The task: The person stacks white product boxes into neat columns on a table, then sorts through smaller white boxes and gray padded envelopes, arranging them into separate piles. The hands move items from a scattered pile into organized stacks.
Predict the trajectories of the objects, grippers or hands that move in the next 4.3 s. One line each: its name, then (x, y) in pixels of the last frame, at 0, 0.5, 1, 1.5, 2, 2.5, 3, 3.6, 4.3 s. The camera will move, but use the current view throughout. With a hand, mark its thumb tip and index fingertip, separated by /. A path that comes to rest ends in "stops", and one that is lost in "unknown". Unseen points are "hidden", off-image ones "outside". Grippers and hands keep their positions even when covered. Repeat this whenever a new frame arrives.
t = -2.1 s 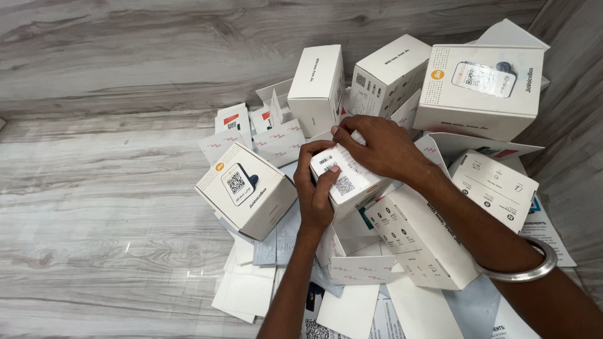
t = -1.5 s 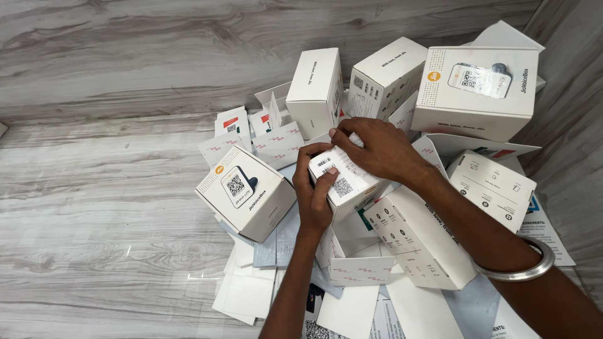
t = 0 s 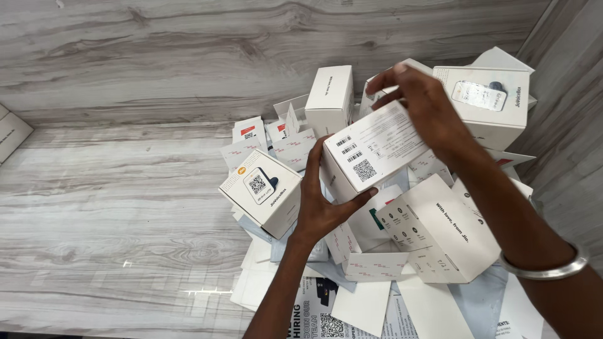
white JioVoiceBox box: (374, 153) (273, 147) (174, 233) (185, 212) (187, 203) (183, 181) (188, 172) (198, 133) (203, 126)
white JioVoiceBox box: (263, 192) (263, 192) (263, 192) (263, 192) (263, 192) (263, 192) (263, 192) (263, 192) (252, 183)
left hand: (375, 195)/(326, 135) (285, 201)/(200, 135) (161, 218)/(133, 186) (176, 194)/(172, 183) (187, 221)/(152, 224) (178, 190)/(142, 196) (205, 206)/(147, 201) (207, 162)/(166, 146) (199, 156)/(159, 152)
right hand: (404, 67)/(375, 92) (342, 122)/(309, 74) (198, 237)/(217, 171) (203, 265)/(198, 212) (220, 243)/(203, 205) (219, 229)/(205, 189) (215, 225)/(206, 185) (205, 219)/(211, 176) (200, 225)/(197, 182)

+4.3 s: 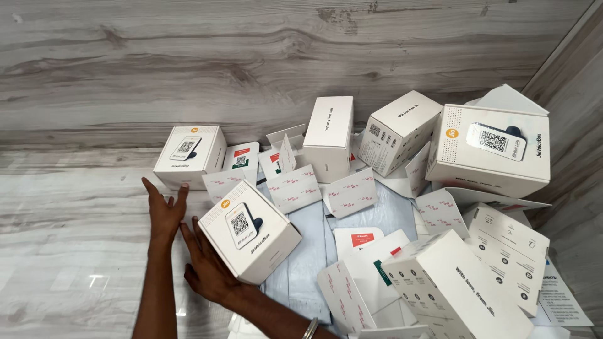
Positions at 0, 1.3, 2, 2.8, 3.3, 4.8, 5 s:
white JioVoiceBox box: (249, 231) (232, 237) (162, 269) (169, 220) stops
left hand: (187, 186)/(142, 182) (233, 272)/(196, 230) (139, 312)/(121, 276) (150, 254)/(131, 227) (156, 246)/(136, 223) (297, 259)/(269, 221) (333, 280)/(317, 236)
right hand: (185, 271)/(184, 221) (235, 263)/(271, 216) outside/(184, 287) (206, 265)/(182, 233) (202, 266)/(183, 232) (228, 266)/(241, 212) (270, 265)/(280, 219)

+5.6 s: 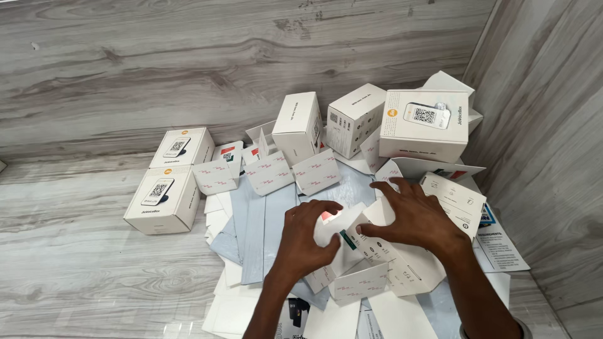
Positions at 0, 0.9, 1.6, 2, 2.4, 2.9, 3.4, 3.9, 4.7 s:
white JioVoiceBox box: (398, 248) (301, 170) (224, 207) (181, 263) (153, 282) (144, 286) (148, 265) (145, 263) (138, 263)
left hand: (335, 237)/(337, 211) (346, 203)/(270, 158) (199, 219)/(184, 199) (145, 254)/(167, 259) (123, 262)/(126, 258) (111, 284)/(106, 285) (107, 265)/(110, 264) (104, 263)/(106, 262) (166, 228)/(161, 224)
right hand: (358, 237)/(374, 183) (271, 167)/(309, 131) (239, 205)/(264, 164) (201, 314)/(224, 229) (174, 324)/(172, 266) (163, 330)/(158, 284) (151, 310)/(153, 268) (144, 310)/(144, 266) (190, 283)/(192, 242)

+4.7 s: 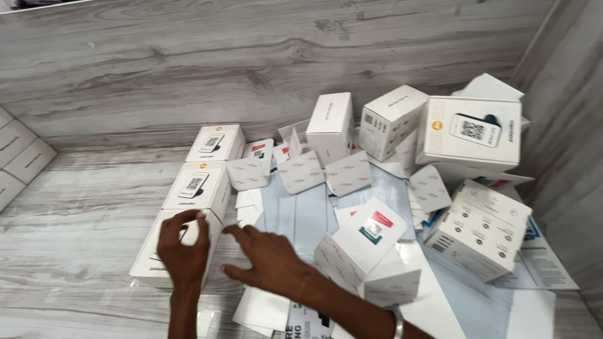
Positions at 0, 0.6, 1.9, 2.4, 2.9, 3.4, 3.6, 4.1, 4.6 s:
white JioVoiceBox box: (470, 134) (470, 134) (442, 101) (282, 161) (220, 172) (182, 180) (179, 180) (180, 167) (188, 145)
left hand: (201, 216)/(197, 212) (341, 202)/(339, 193) (407, 154)/(371, 110) (251, 172)/(250, 150) (203, 180)/(194, 164) (166, 188)/(140, 178) (166, 192)/(131, 193) (157, 180)/(134, 177) (171, 157)/(149, 155)
right hand: (225, 271)/(227, 231) (359, 203)/(366, 164) (455, 92)/(509, 85) (308, 169)/(320, 151) (247, 199)/(258, 178) (210, 239)/(212, 192) (209, 240)/(206, 188) (204, 223)/(178, 183) (209, 199)/(189, 158)

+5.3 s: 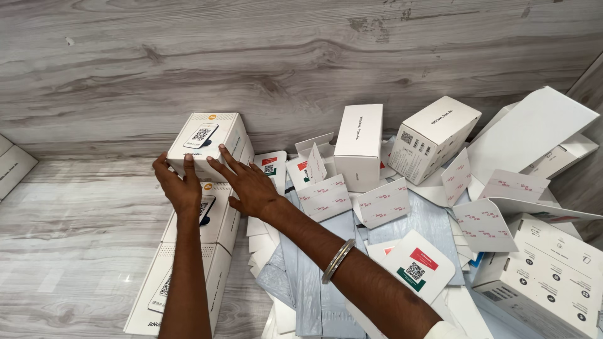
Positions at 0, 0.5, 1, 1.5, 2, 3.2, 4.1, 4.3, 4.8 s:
white JioVoiceBox box: (359, 145) (359, 145) (359, 145) (361, 139) (347, 135) (186, 202) stops
left hand: (190, 153)/(166, 153) (192, 154)/(167, 153) (276, 164)/(256, 154) (373, 171)/(330, 134) (354, 147)/(311, 132) (144, 219)/(153, 221) (148, 213)/(156, 215) (151, 188)/(153, 183) (187, 161)/(176, 161)
right hand: (233, 204)/(210, 158) (227, 206)/(213, 157) (303, 181)/(304, 145) (378, 148)/(380, 133) (377, 158)/(384, 136) (208, 249)/(223, 195) (208, 261)/(218, 196) (208, 262)/(219, 198) (213, 260)/(224, 199)

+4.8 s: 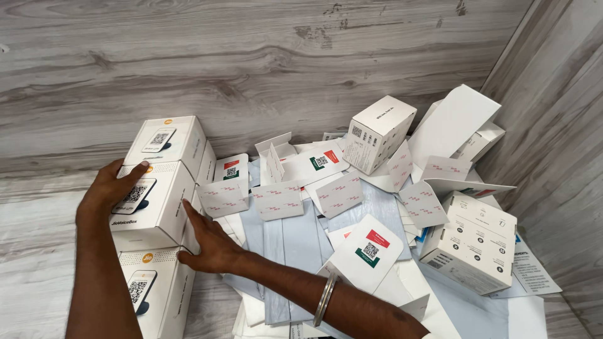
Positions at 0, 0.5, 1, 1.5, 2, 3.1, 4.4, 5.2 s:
white JioVoiceBox box: (379, 134) (379, 134) (379, 134) (379, 134) (379, 134) (368, 124) (120, 269) (125, 276)
left hand: (148, 164)/(137, 167) (149, 164)/(137, 167) (149, 163)/(133, 167) (148, 165)/(131, 169) (176, 163)/(161, 147) (304, 178)/(301, 163) (61, 304)/(74, 284) (62, 304)/(84, 293)
right hand: (180, 259)/(188, 199) (188, 215)/(205, 168) (187, 211)/(194, 164) (186, 215)/(192, 168) (276, 172)/(266, 134) (373, 146)/(379, 100) (144, 335)/(145, 265) outside/(136, 282)

